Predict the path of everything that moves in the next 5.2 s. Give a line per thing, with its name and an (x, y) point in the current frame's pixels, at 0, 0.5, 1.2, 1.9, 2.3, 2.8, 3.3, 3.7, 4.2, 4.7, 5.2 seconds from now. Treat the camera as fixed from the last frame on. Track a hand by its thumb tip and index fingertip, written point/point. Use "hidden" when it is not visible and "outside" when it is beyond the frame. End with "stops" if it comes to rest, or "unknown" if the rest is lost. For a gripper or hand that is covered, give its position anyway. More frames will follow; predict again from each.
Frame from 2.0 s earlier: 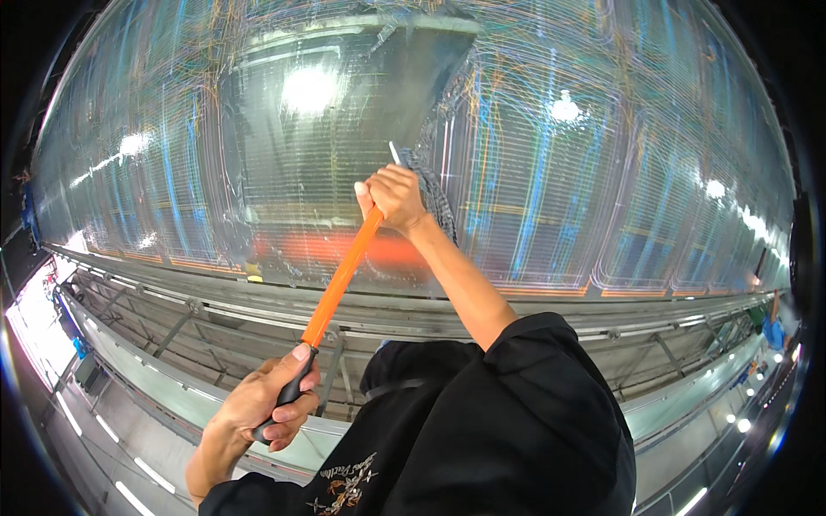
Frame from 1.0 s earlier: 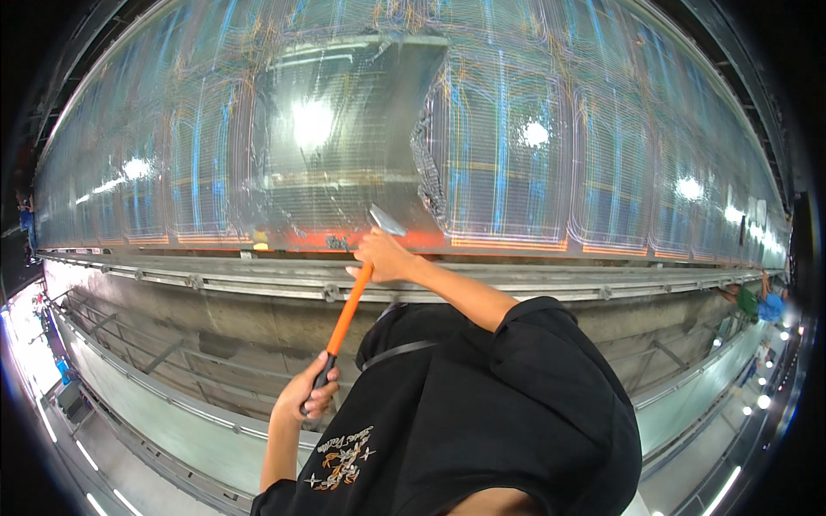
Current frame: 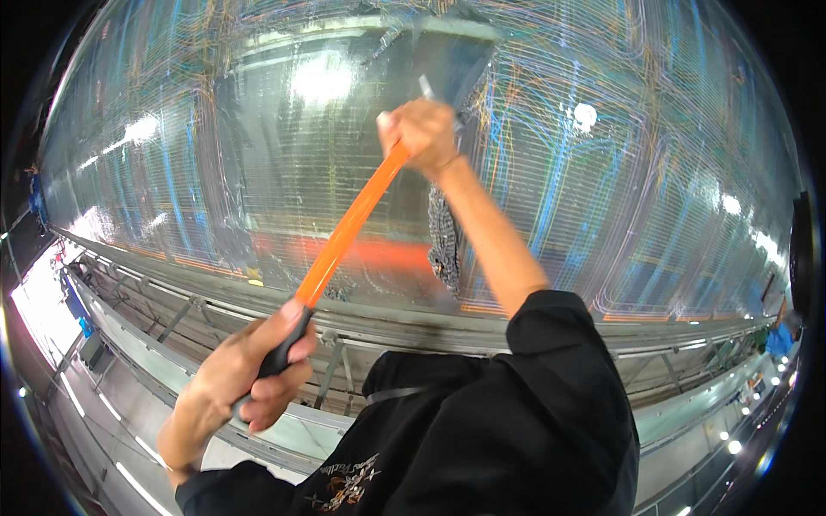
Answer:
orange scraper with black grip: (345, 236) (394, 210) (416, 377) (355, 265) (398, 88) (344, 371) (403, 396) (360, 358) (405, 135) (344, 348) (406, 388)
left hand: (293, 301)/(293, 364) (352, 271)/(360, 308) (397, 415)/(399, 430) (316, 332)/(321, 371) (336, 138)/(342, 196) (326, 412)/(335, 434) (379, 425)/(393, 438) (334, 411)/(339, 442) (353, 181)/(358, 245) (325, 395)/(336, 419) (383, 419)/(387, 438)
right hand: (382, 116)/(396, 132) (399, 115)/(430, 129) (423, 310)/(440, 317) (384, 148)/(401, 169) (416, 12)/(441, 31) (346, 313)/(367, 301) (414, 332)/(429, 334) (379, 250)/(393, 260) (431, 30)/(458, 54) (347, 284)/(370, 274) (416, 323)/(434, 322)

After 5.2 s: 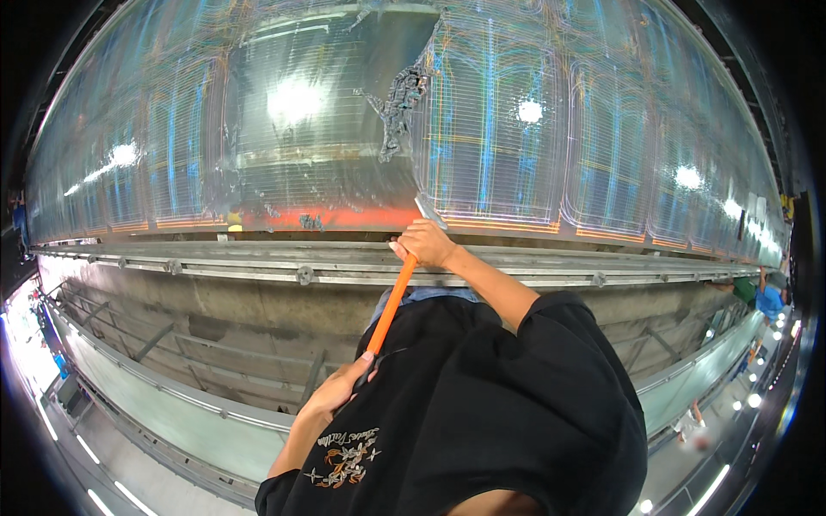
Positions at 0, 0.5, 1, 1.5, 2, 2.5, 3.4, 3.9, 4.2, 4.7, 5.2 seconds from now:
orange scraper with black grip: (388, 313) (338, 166) (390, 40) (349, 300) (387, 309) (339, 124) (369, 311) (398, 313) (370, 237) (400, 41) (343, 264)
left hand: (366, 345)/(371, 375) (311, 169)/(291, 220) (360, 34)/(359, 51) (329, 340)/(337, 368) (368, 346)/(372, 376) (306, 124)/(290, 164) (351, 353)/(359, 383) (379, 352)/(384, 385) (350, 267)/(348, 314) (384, 34)/(387, 58) (318, 307)/(330, 339)
right hand: (393, 247)/(411, 251) (361, 123)/(372, 133) (398, 7)/(414, 24) (357, 253)/(379, 242) (395, 248)/(415, 246) (358, 91)/(377, 99) (364, 250)/(385, 251) (400, 244)/(418, 250) (373, 175)/(390, 183) (403, 5)/(423, 19) (339, 204)/(361, 207)

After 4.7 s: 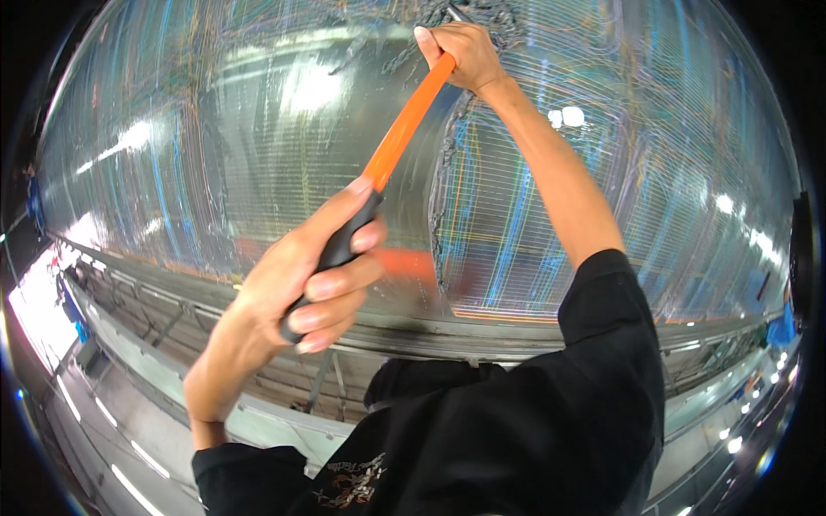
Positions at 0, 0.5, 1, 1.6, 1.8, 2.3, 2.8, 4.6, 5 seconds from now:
orange scraper with black grip: (398, 135) (341, 359) (348, 341) (403, 80) (325, 176) (374, 400) (380, 389) (371, 375) (350, 277)
left hand: (357, 180)/(360, 248) (317, 405)/(328, 429) (322, 393)/(332, 420) (374, 130)/(382, 190) (284, 289)/(316, 332) (350, 436)/(354, 453) (357, 431)/(358, 456) (351, 429)/(353, 460) (310, 340)/(314, 401)
right hand: (414, 35)/(445, 56) (338, 290)/(362, 287) (345, 261)/(371, 265) (407, 9)/(432, 9) (330, 70)/(352, 42) (385, 350)/(403, 345) (391, 314)/(411, 318) (382, 290)/(399, 294) (376, 159)/(392, 172)

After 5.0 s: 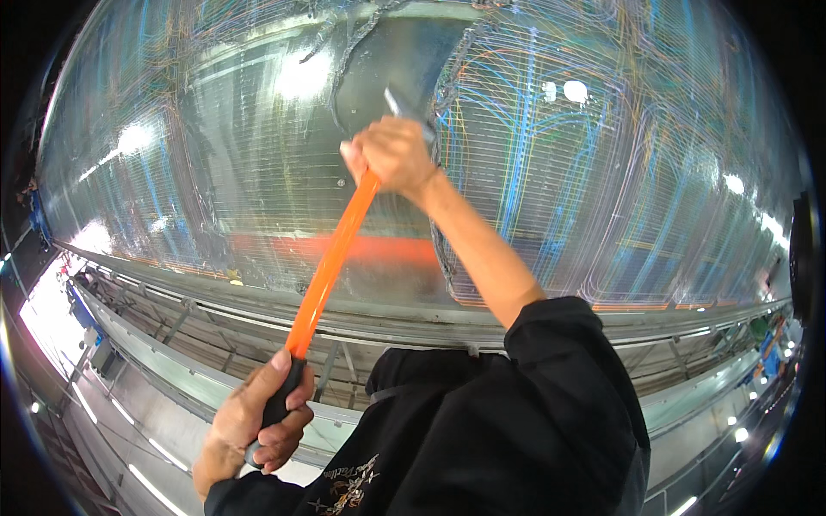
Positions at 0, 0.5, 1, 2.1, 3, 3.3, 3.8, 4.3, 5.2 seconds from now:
orange scraper with black grip: (327, 272) (371, 207) (397, 390) (379, 92) (420, 396) (411, 395) (348, 275) (393, 181) (425, 398)
left hand: (283, 340)/(291, 401) (324, 284)/(339, 330) (372, 419)/(379, 432) (303, 156)/(305, 225) (400, 431)/(403, 448) (393, 435)/(394, 454) (306, 355)/(313, 414) (347, 258)/(364, 313) (407, 438)/(406, 455)
right hand: (356, 144)/(375, 157) (370, 112)/(404, 121) (404, 331)/(422, 334) (399, 5)/(433, 26) (426, 330)/(443, 334) (417, 317)/(435, 322) (364, 150)/(383, 163) (383, 84)/(420, 95) (427, 326)/(443, 329)

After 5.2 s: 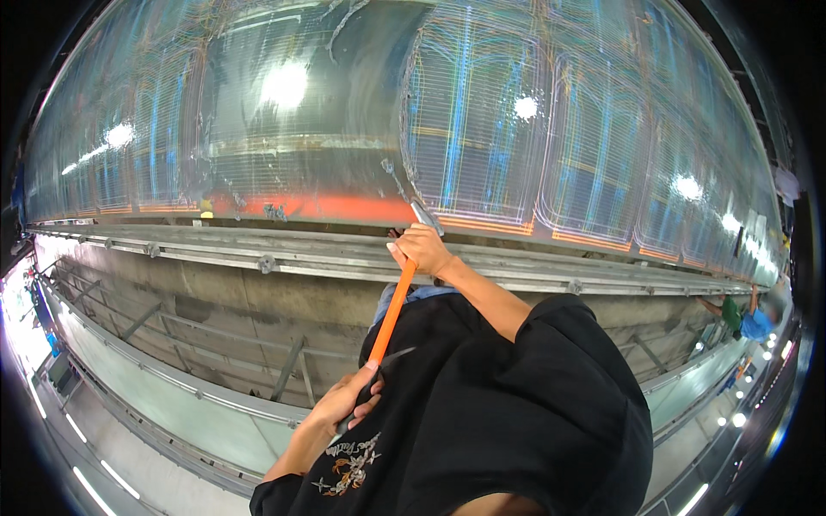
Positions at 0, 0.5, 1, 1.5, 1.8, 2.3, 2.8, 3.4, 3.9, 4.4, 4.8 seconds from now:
orange scraper with black grip: (390, 319) (335, 178) (378, 30) (356, 310) (404, 329) (354, 254) (376, 23) (332, 288) (395, 321) (332, 177) (382, 10)
left hand: (372, 358)/(372, 393) (298, 202)/(291, 251) (353, 32)/(353, 52) (333, 350)/(350, 375) (381, 367)/(394, 390) (327, 281)/(333, 328) (344, 12)/(346, 30) (309, 328)/(323, 357) (374, 359)/(382, 387) (294, 190)/(293, 238) outside/(353, 13)
right hand: (388, 248)/(404, 255) (344, 131)/(360, 139) (379, 2)/(400, 15) (355, 246)/(376, 249) (402, 266)/(420, 271) (362, 183)/(380, 194) outside/(406, 12) (333, 229)/(356, 227) (396, 254)/(414, 257) (352, 123)/(370, 134) outside/(412, 3)

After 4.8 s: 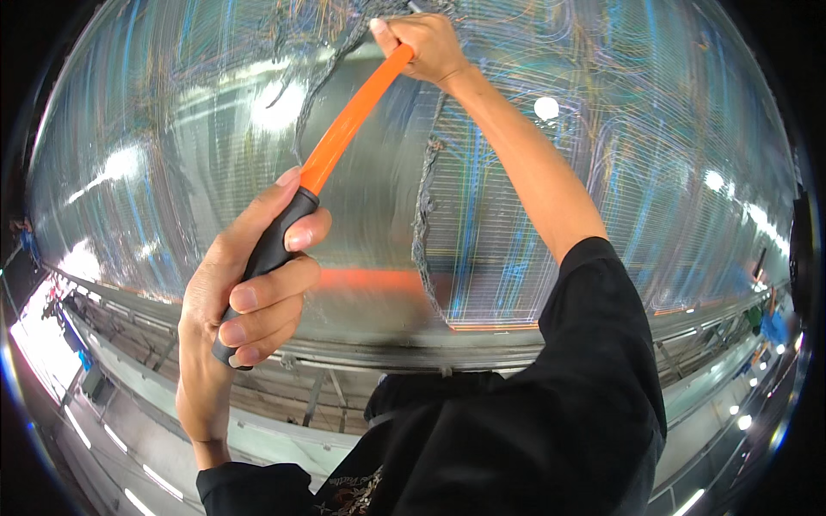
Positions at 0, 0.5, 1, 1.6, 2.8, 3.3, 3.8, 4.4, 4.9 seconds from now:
orange scraper with black grip: (343, 128) (336, 379) (342, 390) (347, 177) (341, 368) (354, 105) (352, 400) (376, 401) (335, 198)
left hand: (278, 184)/(286, 255) (318, 424)/(333, 445) (323, 428)/(334, 449) (297, 251)/(317, 293) (314, 421)/(321, 454) (296, 168)/(314, 232) (335, 437)/(345, 457) (357, 445)/(361, 467) (281, 255)/(293, 337)
right hand: (365, 39)/(396, 57) (327, 322)/(350, 312) (338, 324)/(359, 321) (343, 90)/(379, 99) (355, 274)/(374, 279) (371, 30)/(397, 50) (350, 339)/(370, 337) (381, 323)/(399, 327) (365, 85)/(387, 105)

